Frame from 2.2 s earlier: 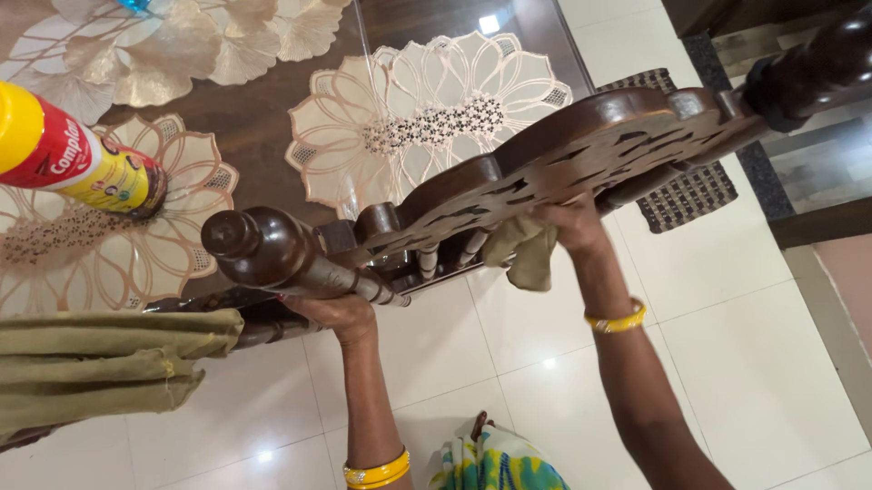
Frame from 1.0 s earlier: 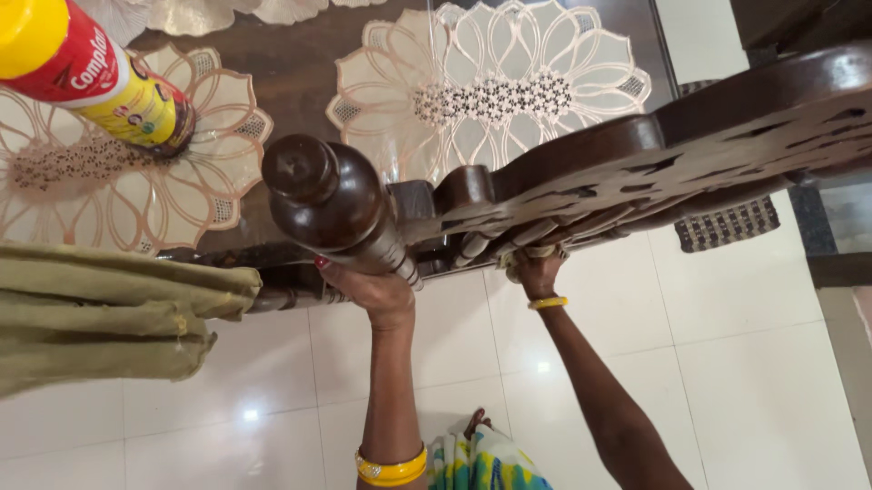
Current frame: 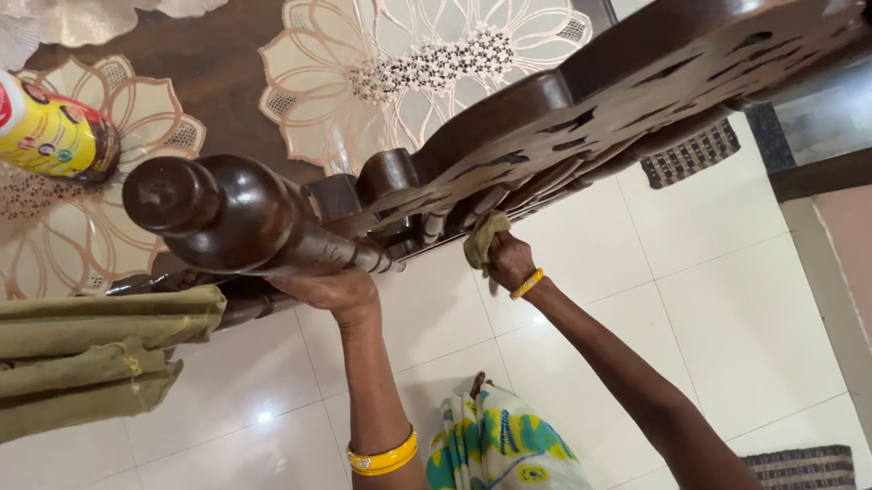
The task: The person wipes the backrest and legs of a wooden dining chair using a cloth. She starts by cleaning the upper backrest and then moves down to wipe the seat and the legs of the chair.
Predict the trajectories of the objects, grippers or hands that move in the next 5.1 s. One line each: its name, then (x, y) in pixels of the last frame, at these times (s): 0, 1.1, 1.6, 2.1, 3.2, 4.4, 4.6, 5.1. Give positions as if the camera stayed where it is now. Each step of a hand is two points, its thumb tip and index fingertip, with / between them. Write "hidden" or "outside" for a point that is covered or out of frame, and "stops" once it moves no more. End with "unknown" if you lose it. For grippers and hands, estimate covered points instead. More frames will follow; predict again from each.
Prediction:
olive green wiping cloth: (484, 241) (505, 227) (526, 242) (602, 162) (538, 210) (561, 276) (545, 227) (510, 232)
left hand: (318, 237)/(238, 253) (315, 248)/(243, 243) (293, 251)/(252, 221) (259, 247)/(216, 230) (415, 218)/(408, 214) (421, 214)/(388, 206) (421, 211)/(384, 202) (411, 219)/(402, 209)
right hand: (489, 261)/(488, 236) (508, 228)/(508, 219) (563, 231)/(566, 207) (567, 129)/(605, 119) (524, 197)/(526, 189) (593, 262)/(590, 254) (532, 245)/(535, 238) (519, 231)/(517, 225)

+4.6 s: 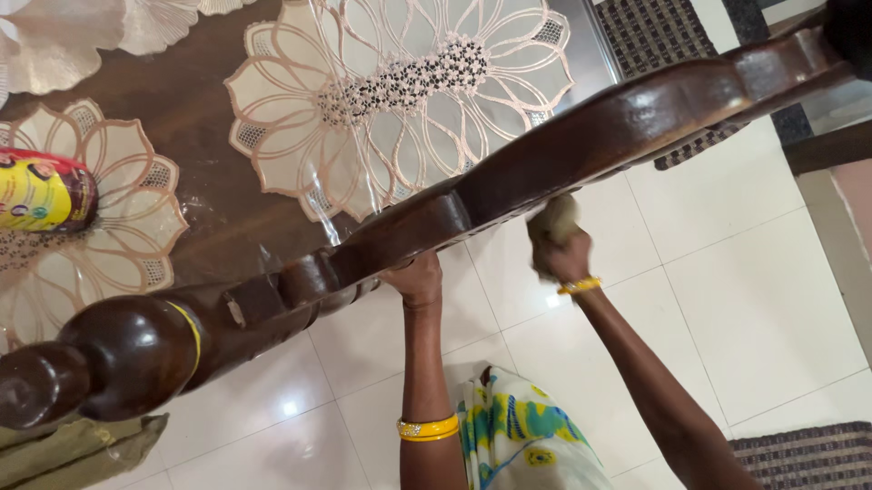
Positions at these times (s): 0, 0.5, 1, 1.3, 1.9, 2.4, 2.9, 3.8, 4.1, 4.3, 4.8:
olive green wiping cloth: (555, 225) (518, 230) (491, 244) (486, 241) (579, 207) (551, 213) (519, 219) (566, 166) (574, 185) (568, 206) hidden
left hand: (422, 227)/(382, 222) (412, 236)/(402, 226) (404, 227)/(395, 219) (407, 233)/(382, 225) (403, 229)/(402, 224) (427, 229)/(383, 223) (413, 225)/(410, 224) (363, 227)/(361, 224) (367, 247)/(368, 263) (385, 257)/(368, 249) (399, 248)/(390, 248)
right hand: (542, 245)/(545, 237) (526, 228)/(524, 221) (502, 245)/(500, 241) (491, 244)/(492, 242) (564, 193)/(608, 165) (525, 195)/(535, 191) (518, 207)/(521, 200) (507, 154)/(499, 136) (548, 181)/(537, 170) (567, 218)/(532, 211) (505, 200)/(497, 173)

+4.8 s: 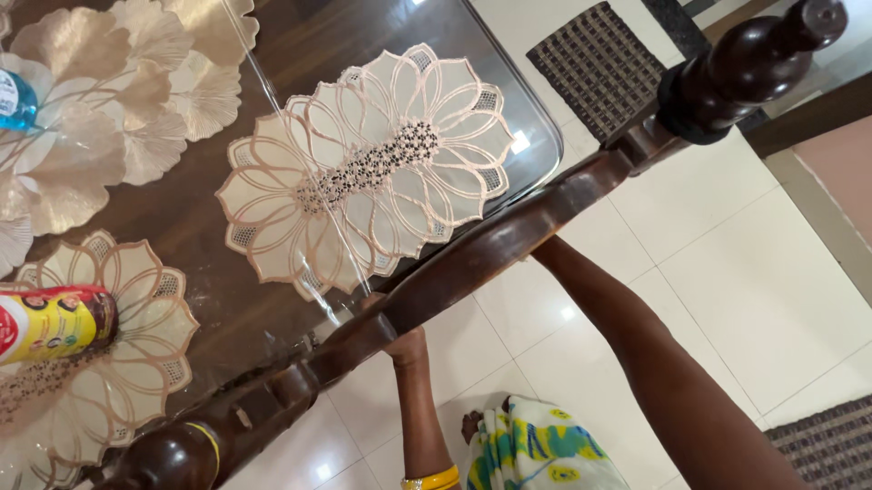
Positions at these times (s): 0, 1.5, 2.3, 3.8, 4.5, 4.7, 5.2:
olive green wiping cloth: hidden (535, 238) (536, 234) (548, 190) (630, 230) (687, 208) (561, 253)
left hand: (396, 295)/(388, 296) (389, 290)/(358, 283) (383, 273)/(373, 263) (388, 259)/(385, 266) (395, 246)/(385, 246) (378, 257)/(379, 260) (381, 266)/(378, 260)
right hand: (495, 230)/(482, 207) (593, 132)/(560, 125) (576, 209)/(565, 198) (573, 187)/(557, 171) (686, 197)/(655, 183) (692, 159)/(644, 149) (611, 160)/(564, 151)

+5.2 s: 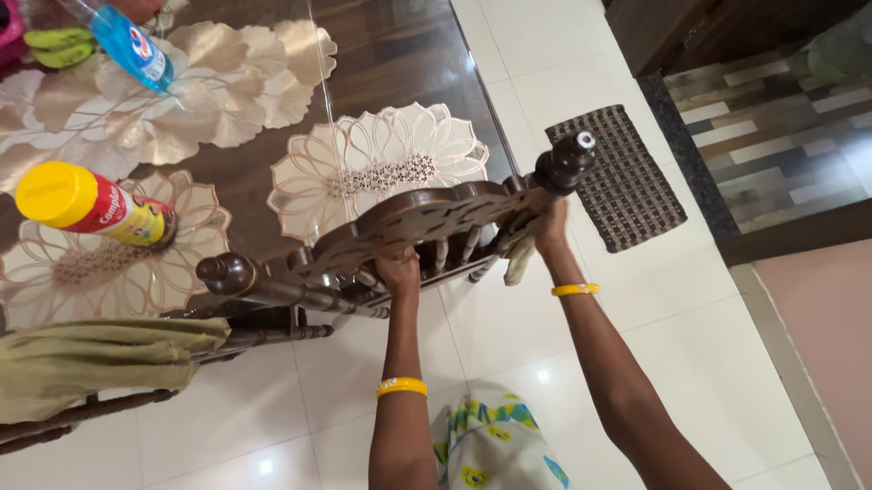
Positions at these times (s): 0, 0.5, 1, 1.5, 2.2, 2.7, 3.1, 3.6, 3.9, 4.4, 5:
olive green wiping cloth: (523, 248) (554, 215) (484, 213) (406, 184) (422, 213) (408, 238) (403, 244) (371, 266) (374, 248) (563, 264) (432, 240)
left hand: (403, 230)/(401, 228) (395, 219)/(396, 213) (416, 235)/(411, 233) (384, 235)/(389, 208) (371, 278)/(373, 263) (278, 211)/(249, 195) (292, 214)/(295, 195) (291, 210)/(298, 192) (292, 201)/(300, 187) (301, 202)/(308, 185) (263, 240)/(268, 225)
right hand: (556, 185)/(532, 182) (589, 196)/(576, 183) (461, 170)/(469, 190) (358, 239)/(367, 212) (427, 171)/(430, 170) (381, 214)/(403, 211) (344, 249)/(352, 249) (350, 282)/(336, 250) (359, 275)/(344, 248) (632, 199)/(586, 186) (422, 166)/(419, 178)

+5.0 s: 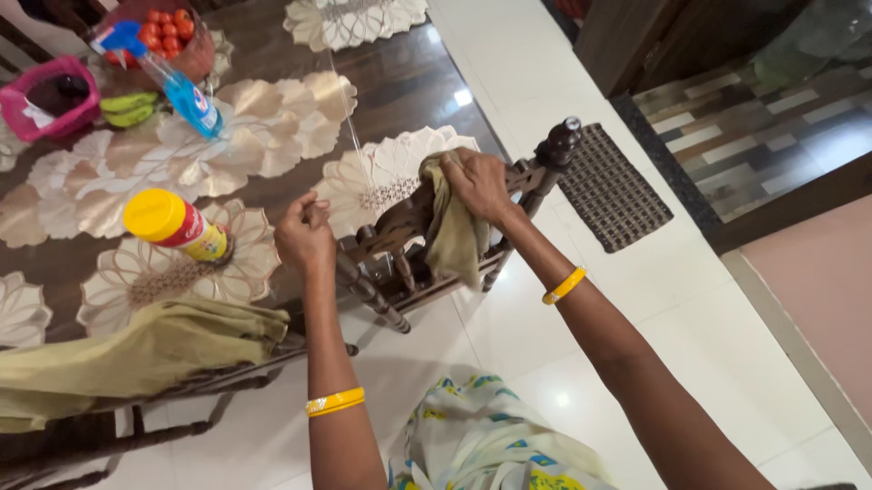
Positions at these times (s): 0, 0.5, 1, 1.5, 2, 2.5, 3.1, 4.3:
olive green wiping cloth: (452, 218) (547, 194) (562, 213) (529, 210) (535, 196) (594, 155) (541, 210) (495, 215)
left hand: (309, 209)/(314, 198) (323, 206)/(330, 194) (397, 196)/(377, 174) (402, 195)/(400, 201) (391, 188)/(397, 198) (388, 193)/(388, 201) (389, 196)/(387, 202) (389, 180)/(390, 187)
right hand: (448, 152)/(444, 166) (579, 170)/(554, 178) (541, 172)/(543, 151) (531, 147)/(538, 157) (536, 136)/(535, 137) (625, 132)/(612, 132) (542, 137)/(525, 147) (497, 212)/(503, 221)

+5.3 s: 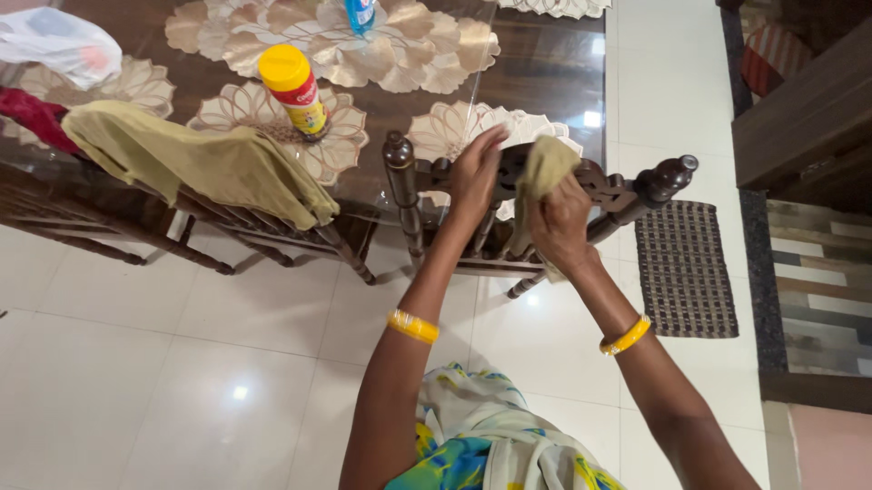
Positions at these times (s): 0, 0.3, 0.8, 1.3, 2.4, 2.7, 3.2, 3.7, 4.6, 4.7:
olive green wiping cloth: (542, 184) (481, 216) (474, 206) (463, 217) (458, 217) (464, 217) (545, 185) (512, 217) (584, 306) (595, 298)
left hand: (498, 145)/(503, 130) (421, 175)/(395, 144) (447, 190)/(434, 165) (461, 191)/(446, 173) (461, 198)/(445, 177) (460, 190)/(448, 178) (460, 206)/(436, 177) (460, 206)/(441, 177) (453, 205)/(431, 177) (452, 202)/(430, 171)
right hand: (527, 185)/(526, 182) (470, 193)/(472, 182) (470, 186)/(468, 180) (456, 160)/(449, 168) (434, 170)/(442, 167) (445, 185)/(448, 175) (553, 164)/(554, 151) (503, 169)/(507, 176) (620, 271)/(609, 265) (618, 272)/(605, 268)

